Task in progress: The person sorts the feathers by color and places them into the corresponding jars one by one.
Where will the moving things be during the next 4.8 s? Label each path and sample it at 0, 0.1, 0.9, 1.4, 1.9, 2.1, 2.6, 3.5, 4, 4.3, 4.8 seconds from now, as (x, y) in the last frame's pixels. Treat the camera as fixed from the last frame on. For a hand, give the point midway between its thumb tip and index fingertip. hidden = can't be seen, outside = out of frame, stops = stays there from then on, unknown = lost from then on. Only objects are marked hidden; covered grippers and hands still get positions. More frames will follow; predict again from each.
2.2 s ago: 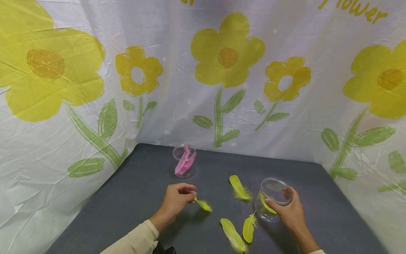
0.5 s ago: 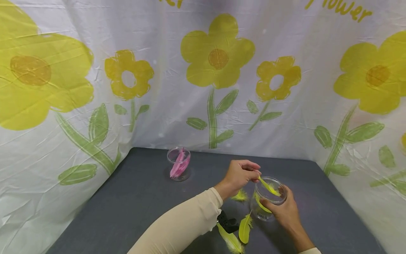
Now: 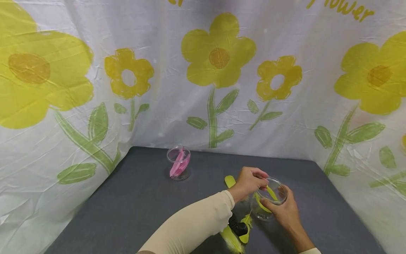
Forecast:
large yellow feather: (232, 240) (232, 240) (232, 240) (232, 240) (232, 240) (232, 240) (232, 240) (228, 236) (230, 236) (229, 224) (234, 196)
left hand: (264, 180) (266, 181) (260, 175) (228, 173) (219, 189) (218, 193) (214, 208) (218, 221) (216, 223) (215, 211) (219, 185)

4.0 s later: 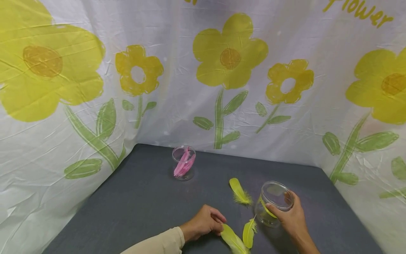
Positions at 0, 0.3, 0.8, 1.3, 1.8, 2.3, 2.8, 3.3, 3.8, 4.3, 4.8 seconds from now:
large yellow feather: (234, 240) (234, 228) (240, 200) (252, 188) (265, 186) (276, 193) (272, 187) (278, 195) (270, 200) hidden hidden
left hand: (220, 225) (220, 213) (225, 188) (237, 176) (250, 174) (262, 181) (260, 178) (267, 182) (271, 187) (262, 183) (253, 190)

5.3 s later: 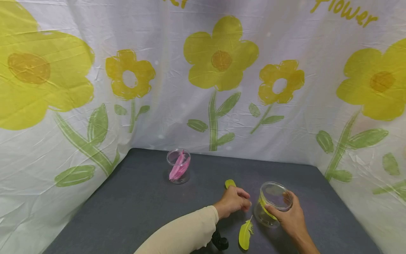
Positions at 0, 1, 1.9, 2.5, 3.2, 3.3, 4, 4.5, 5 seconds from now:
yellow feather with thin quill: (245, 235) (245, 235) (246, 236) (256, 221) (259, 200) (258, 194) (273, 186) (284, 199) (278, 202)
left hand: (246, 201) (249, 215) (247, 220) (248, 205) (246, 183) (246, 180) (258, 173) (270, 185) (271, 189)

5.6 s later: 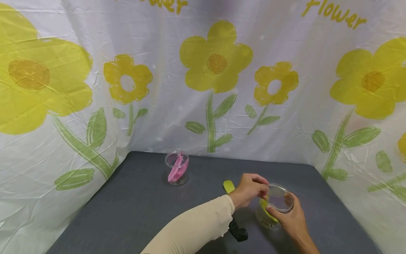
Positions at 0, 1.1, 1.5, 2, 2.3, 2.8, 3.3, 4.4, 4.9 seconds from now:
fluffy yellow feather: (230, 188) (230, 188) (230, 188) (230, 188) (232, 190) (232, 190) (232, 183) (252, 171) (268, 180)
left hand: (265, 186) (226, 170) (221, 174) (222, 180) (222, 181) (223, 182) (224, 174) (241, 158) (255, 168)

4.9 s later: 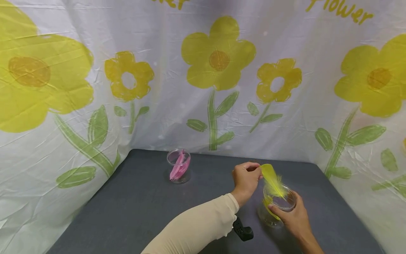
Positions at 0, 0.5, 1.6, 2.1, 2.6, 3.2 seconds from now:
clear plastic jar for yellow feathers: (277, 205) (277, 204) (275, 202) (270, 193) (263, 182) (258, 174)
fluffy yellow feather: (272, 181) (274, 193) (269, 195) (263, 187) (257, 176) (253, 167)
left hand: (257, 166) (262, 178) (255, 180) (233, 176) (217, 177) (210, 178)
right hand: (276, 196) (277, 197) (275, 195) (270, 186) (264, 176) (258, 167)

